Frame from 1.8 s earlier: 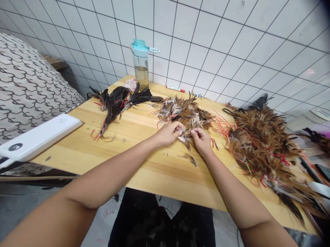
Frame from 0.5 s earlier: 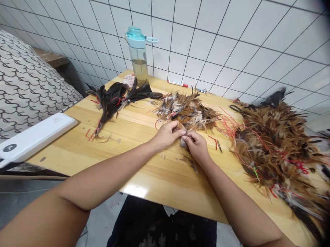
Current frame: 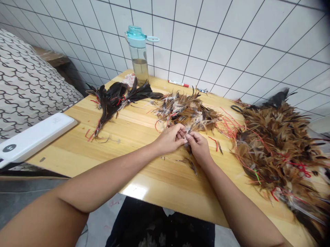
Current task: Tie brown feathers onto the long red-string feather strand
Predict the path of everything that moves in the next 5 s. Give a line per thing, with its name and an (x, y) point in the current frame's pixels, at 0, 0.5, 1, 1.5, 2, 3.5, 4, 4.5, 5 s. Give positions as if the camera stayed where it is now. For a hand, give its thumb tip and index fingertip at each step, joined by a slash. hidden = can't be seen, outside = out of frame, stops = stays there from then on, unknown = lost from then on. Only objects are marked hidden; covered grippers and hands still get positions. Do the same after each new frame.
small bunch of brown feathers: (187, 139) (189, 141) (187, 141) (186, 140) (186, 139) (189, 137) (187, 139) (197, 127) (202, 127)
loose grey-brown feather: (191, 164) (191, 164) (191, 164) (191, 164) (191, 164) (188, 148) (188, 149) (187, 146) (187, 146)
left hand: (188, 141)/(186, 134) (187, 138)/(186, 137) (179, 132)/(181, 134) (179, 132)/(181, 135) (183, 134)/(184, 135) (182, 134)/(183, 137) (185, 135)/(183, 137) (181, 130)/(181, 124) (182, 133)/(182, 132)
right hand: (186, 135)/(186, 139) (191, 133)/(191, 137) (187, 136)/(186, 139) (185, 138)/(183, 140) (184, 137)/(184, 142) (189, 136)/(189, 141) (183, 138)/(185, 141) (195, 130)/(193, 135) (202, 128)/(198, 133)

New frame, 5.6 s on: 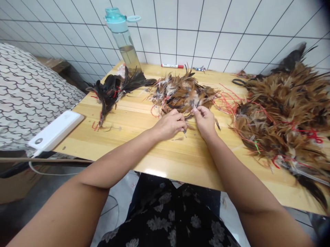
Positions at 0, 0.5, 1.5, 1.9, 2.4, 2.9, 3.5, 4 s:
small bunch of brown feathers: (195, 104) (187, 109) (181, 114) (184, 112) (182, 113) stops
loose grey-brown feather: (185, 131) (184, 120) hidden hidden hidden hidden hidden hidden
left hand: (185, 128)/(185, 130) (174, 116)/(176, 118) (176, 114)/(173, 116) (177, 115)/(178, 115) (175, 114)/(173, 118) (176, 114)/(174, 118) (178, 118)/(176, 118) (170, 109)/(174, 107)
right hand: (193, 108)/(192, 113) (187, 113)/(187, 117) (180, 119)/(180, 120) (182, 113)/(183, 117) (180, 117)/(182, 120) (180, 119)/(181, 122) (179, 122)/(181, 125) (180, 117)/(182, 121)

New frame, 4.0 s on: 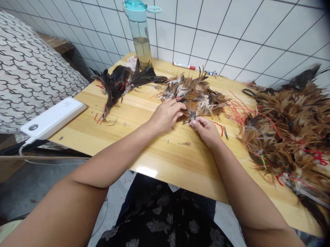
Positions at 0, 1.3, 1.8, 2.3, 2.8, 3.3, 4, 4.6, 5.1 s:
small bunch of brown feathers: (192, 117) (201, 112) (189, 114) (188, 115) (187, 115) (188, 114) (202, 112) (194, 115) (190, 116)
dark narrow feather: hidden hidden hidden hidden hidden hidden (193, 120) (182, 110) (184, 112)
left hand: (181, 112)/(185, 110) (178, 119)/(178, 121) (190, 120)/(183, 119) (191, 121)/(183, 120) (191, 123)/(188, 119) (191, 121)/(189, 118) (185, 119)/(185, 122) (190, 118)/(184, 118) (191, 120)/(185, 119)
right hand: (191, 121)/(191, 126) (200, 115)/(198, 120) (189, 122)/(188, 126) (188, 122)/(189, 127) (186, 124)/(185, 128) (187, 123)/(188, 127) (201, 115)/(199, 120) (192, 120)/(192, 125) (189, 121)/(190, 126)

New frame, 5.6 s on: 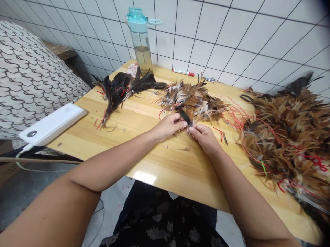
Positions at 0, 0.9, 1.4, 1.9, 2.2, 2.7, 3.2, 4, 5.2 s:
small bunch of brown feathers: (189, 122) (187, 122) (187, 122) (185, 124) (185, 124) (185, 123) (185, 121) (184, 121) (204, 114)
right hand: (188, 128)/(189, 134) (187, 129)/(189, 134) (186, 130)/(186, 133) (185, 130)/(183, 132) (185, 130)/(184, 133) (186, 130)/(184, 135) (187, 127)/(184, 128) (185, 130)/(183, 134) (202, 119)/(198, 125)

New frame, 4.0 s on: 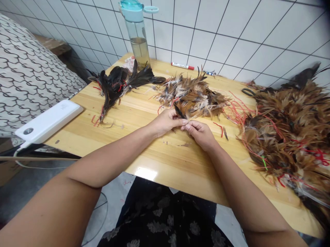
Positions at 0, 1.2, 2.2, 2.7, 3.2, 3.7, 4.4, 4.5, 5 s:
small bunch of brown feathers: (183, 117) (204, 108) (192, 115) (199, 112) (205, 109) (201, 109) (200, 110) (200, 110) (189, 115)
loose brown feather: hidden (193, 127) (193, 126) (193, 126) (191, 129) (180, 130) (179, 129) stops
left hand: (192, 123)/(186, 123) (187, 124)/(187, 126) (188, 118)/(186, 118) (189, 124)/(192, 124) (192, 124)/(191, 127) (183, 116)/(183, 119) (184, 121)/(182, 122) (185, 117)/(182, 117) (187, 118)/(182, 117)
right hand: (185, 126)/(182, 130) (202, 114)/(198, 120) (188, 122)/(187, 127) unknown

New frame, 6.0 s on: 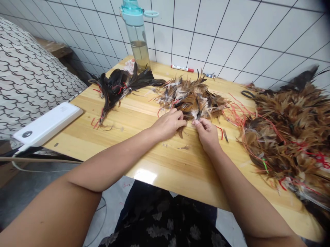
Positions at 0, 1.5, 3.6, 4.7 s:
left hand: (182, 126)/(184, 128) (192, 122)/(185, 118) (190, 132)/(191, 131) (188, 124)/(188, 122)
right hand: (194, 121)/(193, 125) (188, 125)/(189, 130) (200, 117)/(197, 123) (199, 119)/(197, 123)

